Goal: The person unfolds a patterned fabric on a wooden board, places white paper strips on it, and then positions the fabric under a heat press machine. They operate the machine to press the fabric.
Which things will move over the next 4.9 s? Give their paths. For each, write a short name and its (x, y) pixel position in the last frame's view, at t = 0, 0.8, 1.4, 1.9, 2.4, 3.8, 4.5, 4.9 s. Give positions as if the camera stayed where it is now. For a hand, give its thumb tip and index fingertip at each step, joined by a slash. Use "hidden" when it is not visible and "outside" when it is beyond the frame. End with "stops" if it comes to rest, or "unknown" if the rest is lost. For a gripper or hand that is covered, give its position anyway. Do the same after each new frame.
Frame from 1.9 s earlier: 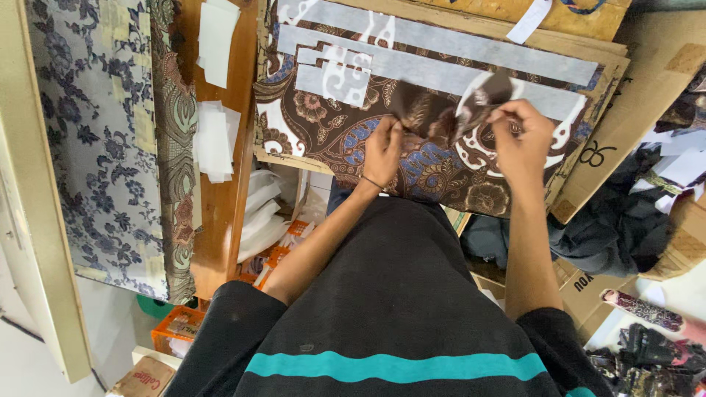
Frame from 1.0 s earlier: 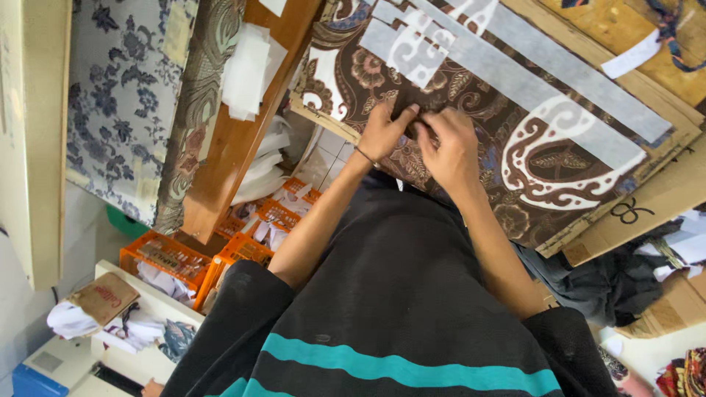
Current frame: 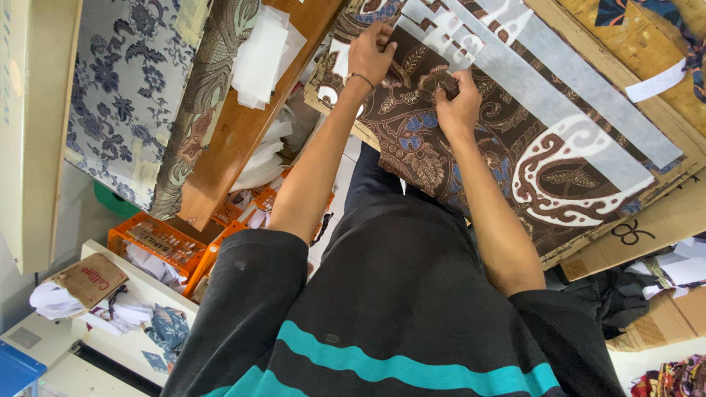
small brown batik fabric piece: (419, 64) (396, 60) (385, 59) stops
small brown batik fabric piece: (447, 86) (456, 103) (451, 124) (465, 136) (471, 145) (447, 121) stops
white paper strip: (261, 57) (261, 57) (261, 61) (259, 58) (248, 62) (373, 119) (350, 63) (312, 31)
left hand: (395, 44)/(389, 32) (369, 36)/(355, 22) (250, 73)/(237, 66) (236, 69)/(227, 65) (232, 81)/(228, 82) (341, 111)/(339, 104) (308, 52)/(308, 50) (285, 4)/outside
right hand: (439, 89)/(452, 79) (436, 121)/(445, 103) (440, 145)/(445, 141) (463, 148)/(471, 148) (476, 153)/(486, 151) (355, 95)/(359, 90) (364, 83)/(365, 76) (371, 86)/(374, 76)

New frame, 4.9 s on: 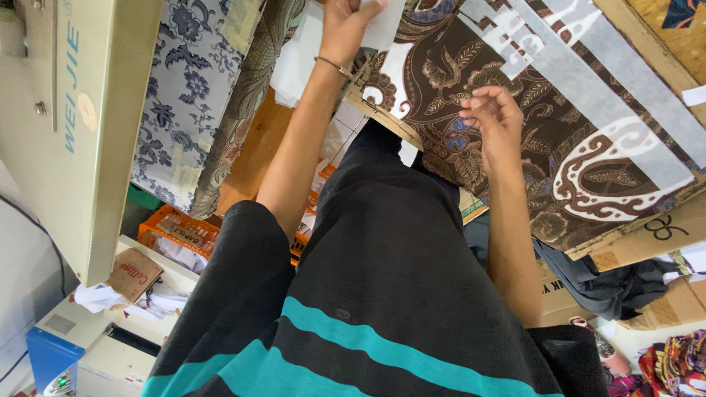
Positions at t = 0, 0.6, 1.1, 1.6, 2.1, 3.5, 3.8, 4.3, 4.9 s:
white paper strip: (378, 22) (433, 68) hidden hidden hidden hidden hidden hidden hidden
white paper strip: hidden hidden hidden hidden hidden (404, 75) (452, 104) (474, 103) (486, 61)
left hand: (380, 2)/outside (413, 57)/(403, 36) (378, 3)/outside unknown
right hand: (473, 99)/(476, 89) (447, 90)/(453, 74) (470, 49)/(477, 29) (506, 117)/(511, 108) (527, 156)/(543, 146) (468, 114)/(492, 89) (452, 103)/(453, 91) (495, 110)/(495, 103) (497, 87)/(497, 94)

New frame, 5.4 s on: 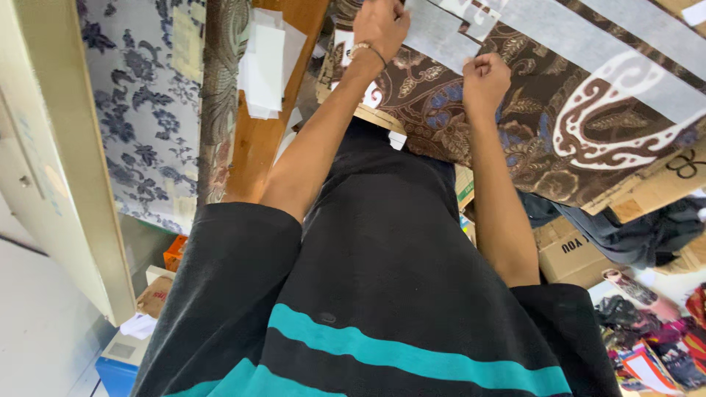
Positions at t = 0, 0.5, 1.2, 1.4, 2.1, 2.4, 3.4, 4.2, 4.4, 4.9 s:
small brown batik fabric piece: (527, 94) (535, 112) (477, 120) (456, 116) (432, 55) (432, 57) (427, 52) stops
white paper strip: (439, 35) (444, 18) stops
white paper strip: hidden hidden hidden hidden hidden hidden (262, 61) (285, 85) (350, 98) (410, 108)
left hand: (408, 10)/(398, 15) (411, 37)/(404, 18) (493, 105)/(504, 77) (454, 102)/(461, 74) (410, 27)/(397, 25) (411, 22)/(395, 18) (256, 82)/(251, 81) (293, 114)/(289, 113) (337, 132)/(335, 125) (370, 100)/(392, 103)
right hand: (469, 58)/(475, 66) (528, 121)/(546, 123) (502, 117)/(497, 115) (480, 110)/(478, 108) (460, 77)/(469, 65) (473, 80)/(488, 63) (483, 94)/(494, 91) (400, 103)/(409, 78) (373, 117)/(381, 62) (420, 118)/(428, 113)

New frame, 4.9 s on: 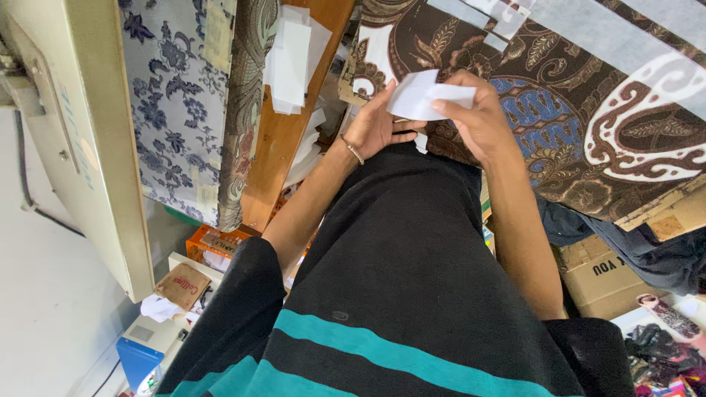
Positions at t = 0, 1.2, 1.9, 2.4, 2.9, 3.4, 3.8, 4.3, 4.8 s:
large brown batik fabric: (535, 55) (535, 55) (535, 55) (546, 60) (552, 48) (548, 85) (576, 79) (568, 95) (356, 123)
worn cardboard backing sheet: (538, 58) (538, 58) (538, 58) (550, 62) (556, 51) (560, 85) (589, 74) (581, 87) (358, 117)
white paper strip: (428, 97) (459, 38) (450, 34) stops
left hand: (388, 89)/(411, 95) (436, 20)/(429, 13) (401, 37)/(390, 17) (393, 35)/(380, 23) (385, 26)/(372, 20) (379, 43)/(366, 32) (386, 79)/(376, 57) (348, 131)/(340, 106) (237, 227)/(229, 217)
right hand: (436, 104)/(445, 100) (494, 56)/(497, 67) (608, 179)/(616, 182) (639, 210)/(658, 222) (668, 208)/(682, 213) (674, 224)/(665, 224) outside/(704, 214) outside (551, 153)/(547, 132)

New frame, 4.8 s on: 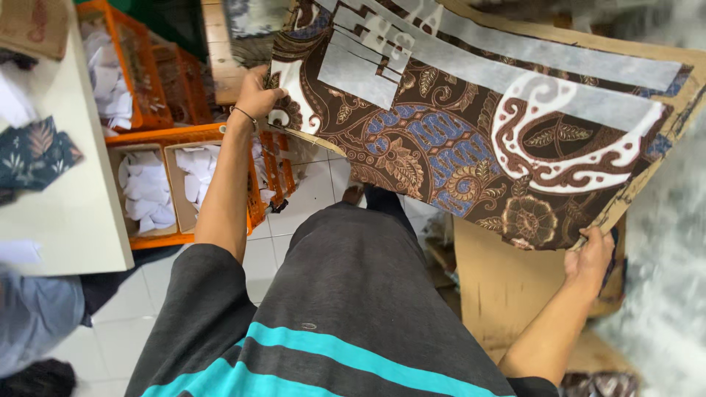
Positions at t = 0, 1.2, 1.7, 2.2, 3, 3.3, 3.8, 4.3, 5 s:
large brown batik fabric: (463, 116) (351, 132) (331, 85) (331, 85) hidden hidden hidden hidden hidden
worn cardboard backing sheet: (471, 112) (351, 132) (331, 85) hidden hidden hidden hidden hidden hidden
beige heat press lid with lever handle: outside outside hidden hidden (240, 21) (229, 9) outside outside outside
left hand: (285, 92)/(285, 77) (244, 108)/(238, 98) (240, 114)/(221, 104) outside outside (314, 12)/outside outside (428, 36)/outside (423, 37)/(399, 23)
right hand: (585, 230)/(591, 215) (568, 124)/(566, 123) unknown

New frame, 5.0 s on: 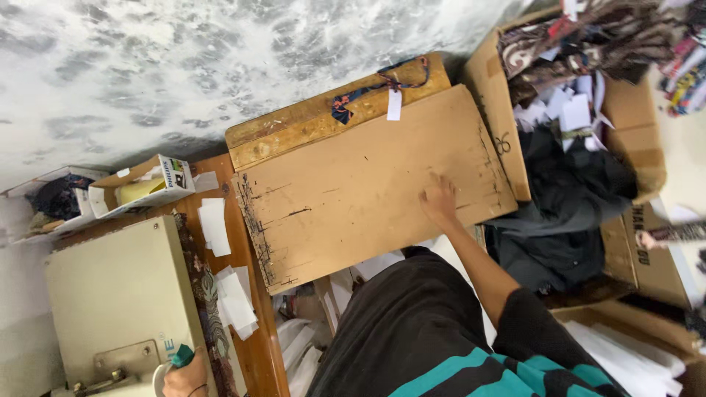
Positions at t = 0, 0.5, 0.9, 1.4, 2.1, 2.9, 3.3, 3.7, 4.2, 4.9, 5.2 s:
beige heat press lid with lever handle: (121, 353) (149, 355) (148, 352) (131, 349) (100, 361) (116, 363) (120, 367) (143, 363) (146, 367) (169, 368) (178, 364)
navy floral fabric strip with white tag: (381, 88) (401, 90) (386, 89) (325, 154) (347, 128) (272, 110) stops
left hand: (211, 337)/(201, 364) (212, 335)/(204, 362) (212, 331)/(193, 359) (195, 333)/(179, 358) (150, 347)/(144, 368) (156, 361)/(151, 371) (154, 361)/(153, 373) (168, 359)/(165, 368) (173, 359)/(170, 369) (187, 360)/(179, 368) (188, 357)/(185, 366)
right hand: (421, 193)/(428, 178) (405, 107)/(427, 96) (401, 114)/(399, 114) (319, 202)/(294, 205) (421, 125)/(417, 130) (267, 131)/(268, 116) (323, 156)/(314, 132) (293, 140)/(283, 111) (323, 156)/(314, 126) (335, 160)/(321, 134) (361, 166)/(355, 143)

